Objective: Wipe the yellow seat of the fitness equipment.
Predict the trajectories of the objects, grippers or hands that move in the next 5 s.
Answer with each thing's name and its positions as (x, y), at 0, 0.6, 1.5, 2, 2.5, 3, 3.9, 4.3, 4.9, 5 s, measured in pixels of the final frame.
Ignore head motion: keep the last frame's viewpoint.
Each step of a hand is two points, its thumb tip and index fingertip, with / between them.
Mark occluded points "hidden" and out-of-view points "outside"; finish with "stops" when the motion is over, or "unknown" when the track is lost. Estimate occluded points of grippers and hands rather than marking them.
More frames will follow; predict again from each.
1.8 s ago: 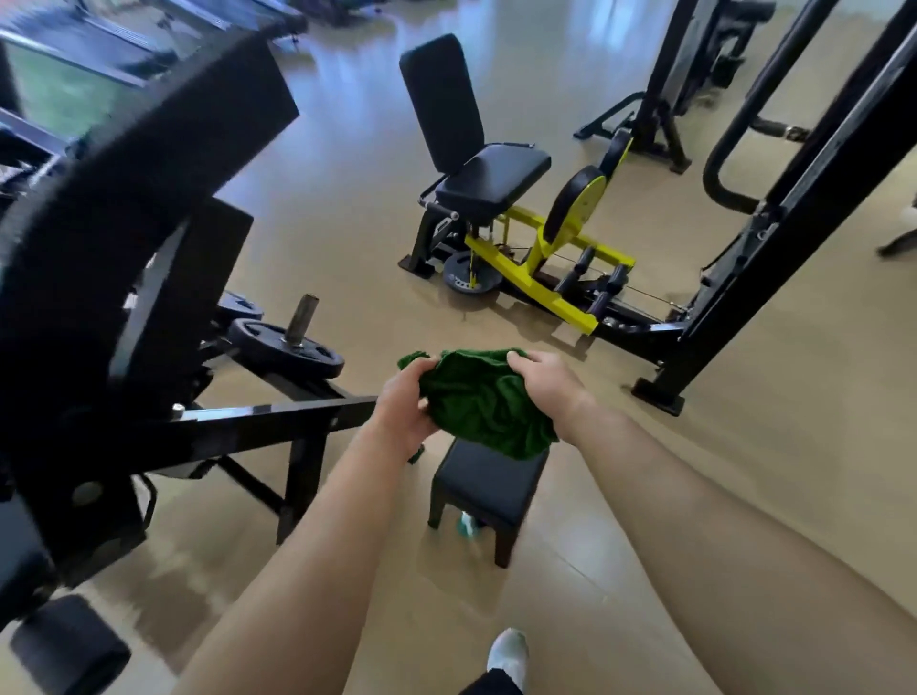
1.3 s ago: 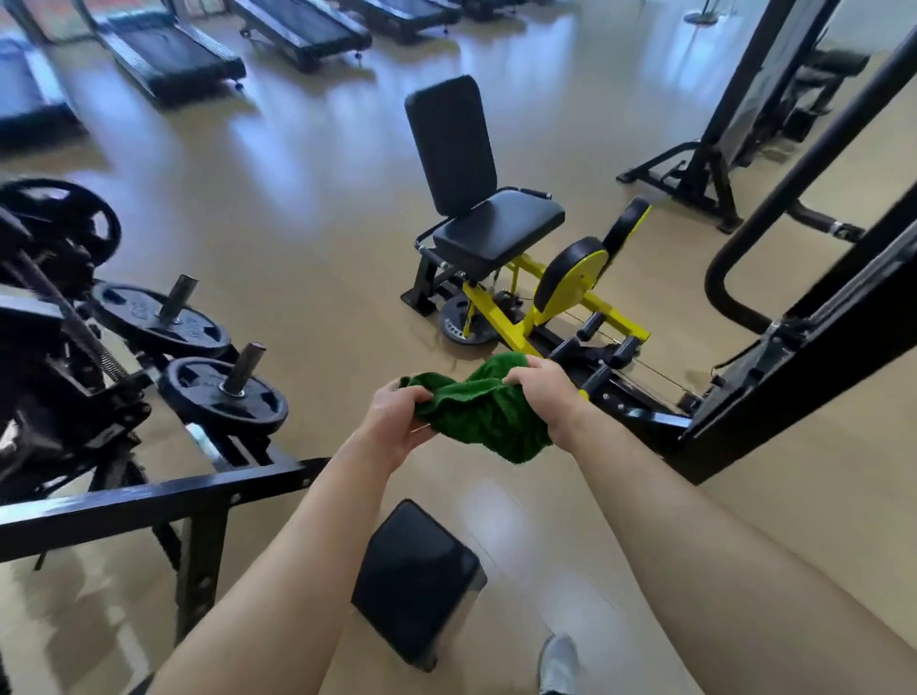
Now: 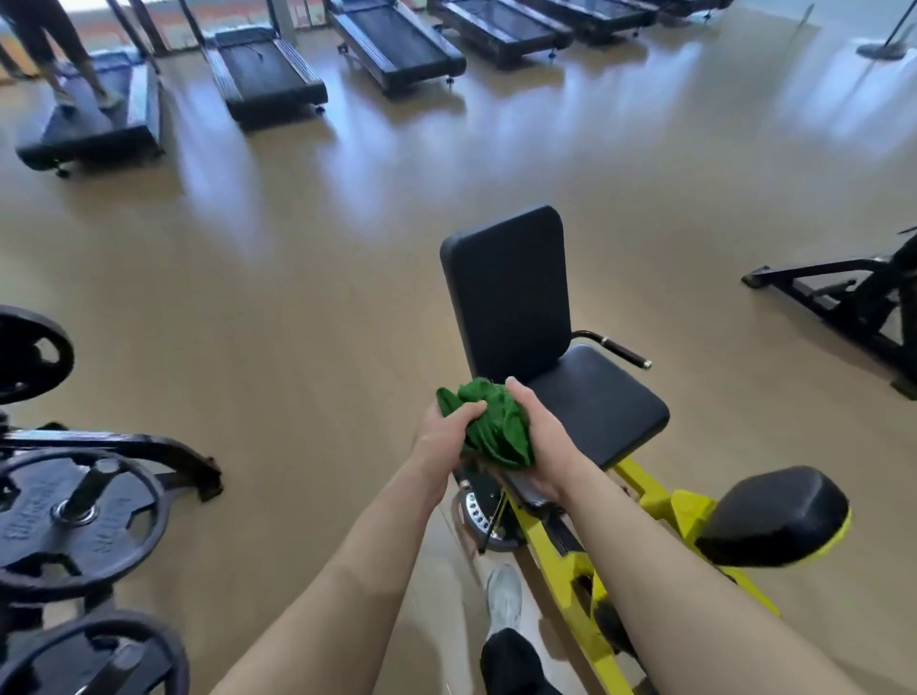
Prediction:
green towel: (491, 420) (487, 289) (505, 217) (549, 209) (545, 216) (478, 242) (483, 265) (554, 290) (551, 244) (556, 270)
left hand: (486, 406)/(482, 403) (469, 272)/(467, 278) (448, 224)/(460, 218) (464, 238)/(468, 226) (457, 268)/(464, 261) (451, 249)/(453, 244) (450, 262)/(454, 259) (501, 249)/(497, 229) (514, 270)/(521, 248) (515, 287)/(521, 266)
right hand: (498, 384)/(471, 404) (485, 270)/(487, 268) (495, 207)/(500, 216) (545, 202)/(544, 197) (547, 207)/(547, 197) (458, 267)/(456, 246) (462, 271)/(472, 254) (557, 280)/(568, 275) (536, 256)/(546, 243) (544, 278)/(554, 268)

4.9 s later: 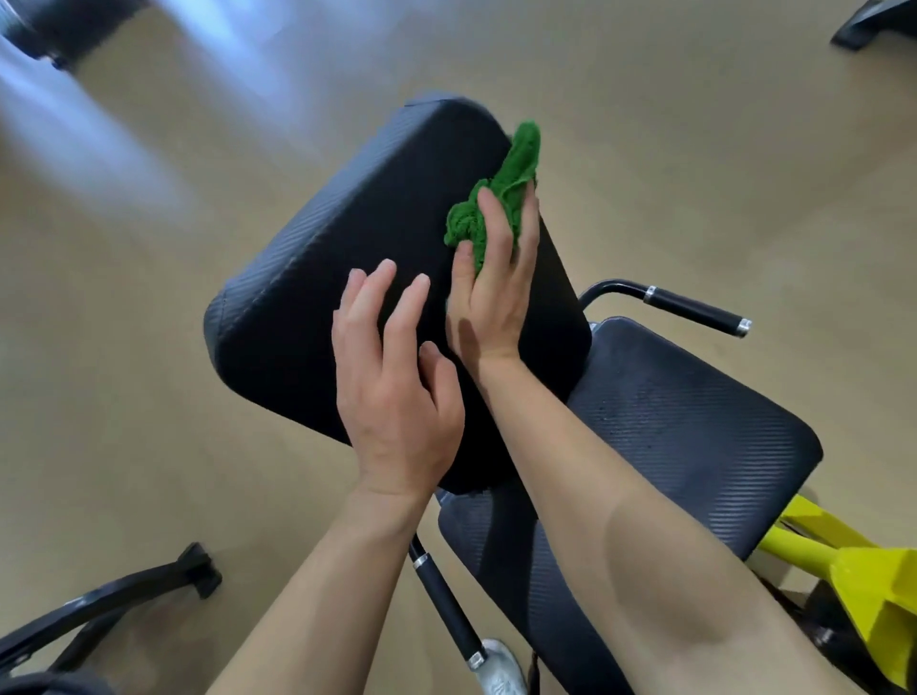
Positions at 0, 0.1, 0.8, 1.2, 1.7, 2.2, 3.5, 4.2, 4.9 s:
green towel: (496, 198) (529, 246) (456, 253) (529, 381) (358, 312) (474, 433) (64, 349) (215, 309) (377, 460)
left hand: (412, 346)/(409, 281) (434, 369)/(433, 311) (345, 403)/(327, 347) (385, 453)/(347, 402) (252, 481)/(191, 419) (312, 529)/(285, 488) (71, 324)/(74, 351) (174, 313)/(173, 279) (373, 476)/(381, 456)
right hand: (471, 243)/(484, 199) (506, 276)/(523, 239) (410, 286)/(429, 241) (497, 401)/(518, 371) (303, 348)/(334, 284) (439, 461)/(467, 424) (201, 347)/(152, 343) (394, 367)/(359, 366) (471, 450)/(442, 453)

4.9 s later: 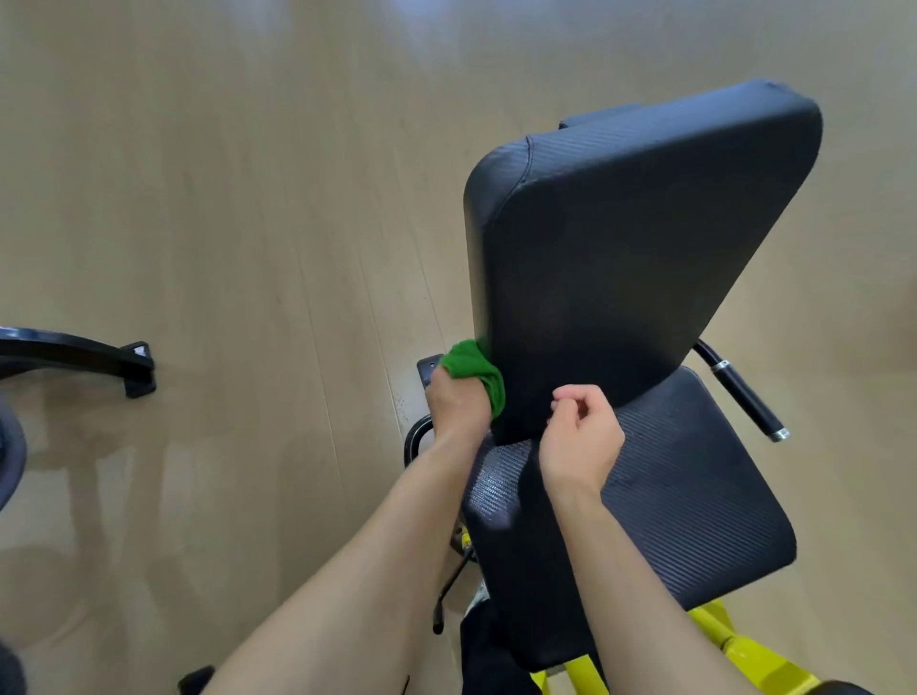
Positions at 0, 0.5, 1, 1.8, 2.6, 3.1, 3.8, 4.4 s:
green towel: (474, 370) (477, 381) (479, 392) (646, 44) outside (842, 92) (759, 239) (731, 280)
right hand: (571, 408)/(550, 396) (557, 449)/(540, 437) (554, 436)/(538, 421) (761, 47)/outside (812, 5)/outside (836, 73)/(819, 109) (768, 218)/(735, 239) (732, 265)/(718, 290)

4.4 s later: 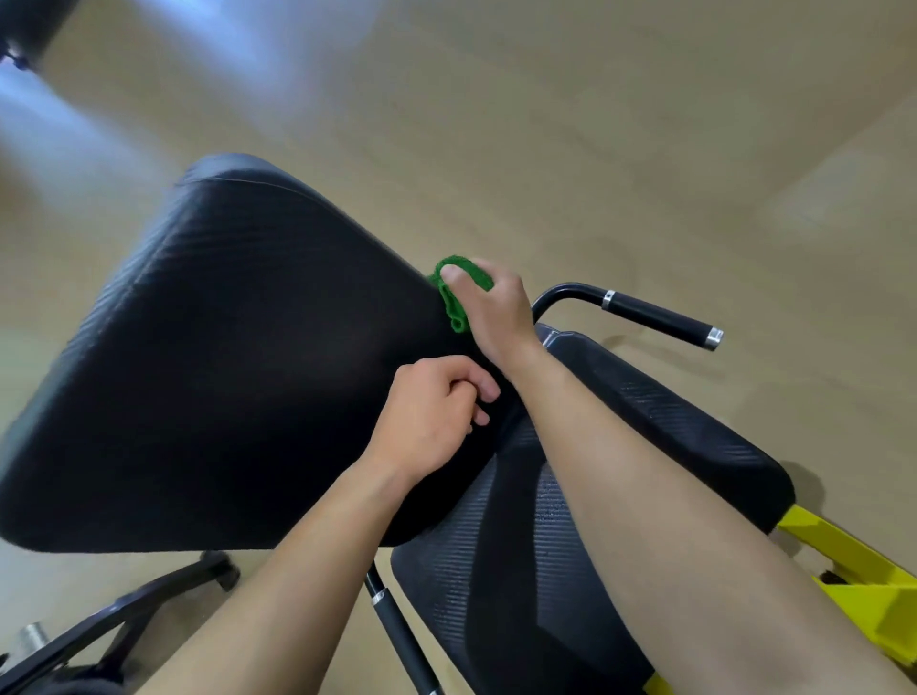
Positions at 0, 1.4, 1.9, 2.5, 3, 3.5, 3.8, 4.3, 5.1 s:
green towel: (460, 285) (549, 377) (545, 391) (525, 423) (486, 477) (428, 542) (352, 582) (423, 554) outside
left hand: (449, 392)/(496, 398) (544, 407)/(550, 399) (544, 421)/(543, 421) (525, 466)/(521, 459) (477, 514)/(483, 485) (424, 567)/(426, 560) (348, 599)/(353, 604) (409, 548)/(407, 518) (175, 687)/(204, 674)
right hand: (448, 271)/(455, 304) (543, 382)/(545, 363) (553, 386)/(547, 394) (532, 432)/(524, 422) (495, 490)/(482, 484) (436, 565)/(419, 552) (369, 607)/(361, 571) (432, 548)/(422, 560) outside

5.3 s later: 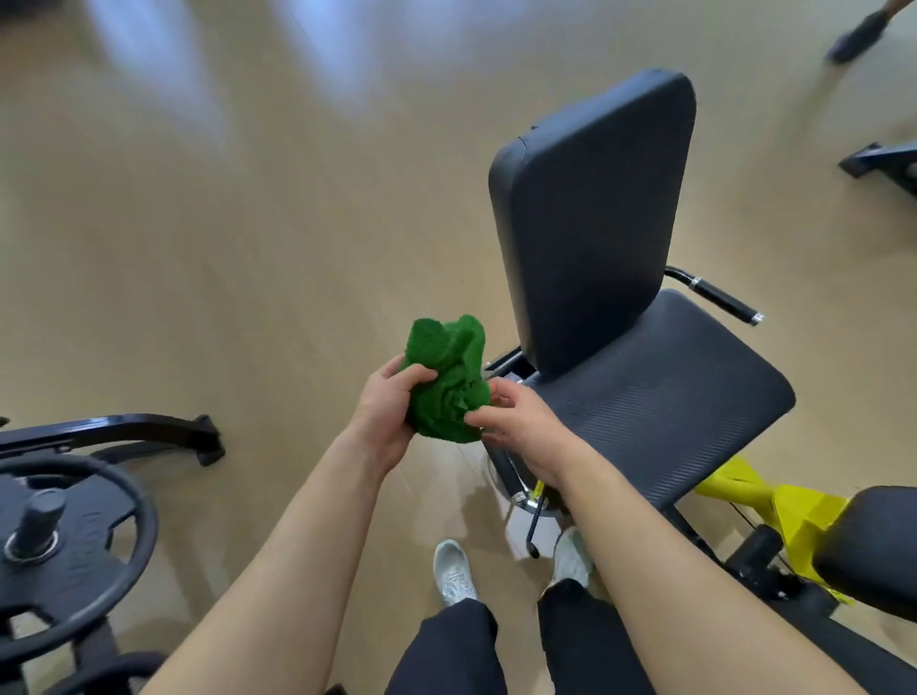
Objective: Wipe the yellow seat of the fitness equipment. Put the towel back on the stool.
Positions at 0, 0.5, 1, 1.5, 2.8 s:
green towel: (446, 378) (414, 539) outside outside outside
left hand: (435, 380)/(444, 360) (390, 563)/(399, 499) outside unknown
right hand: (463, 419)/(464, 405) (446, 528)/(426, 502) outside outside outside

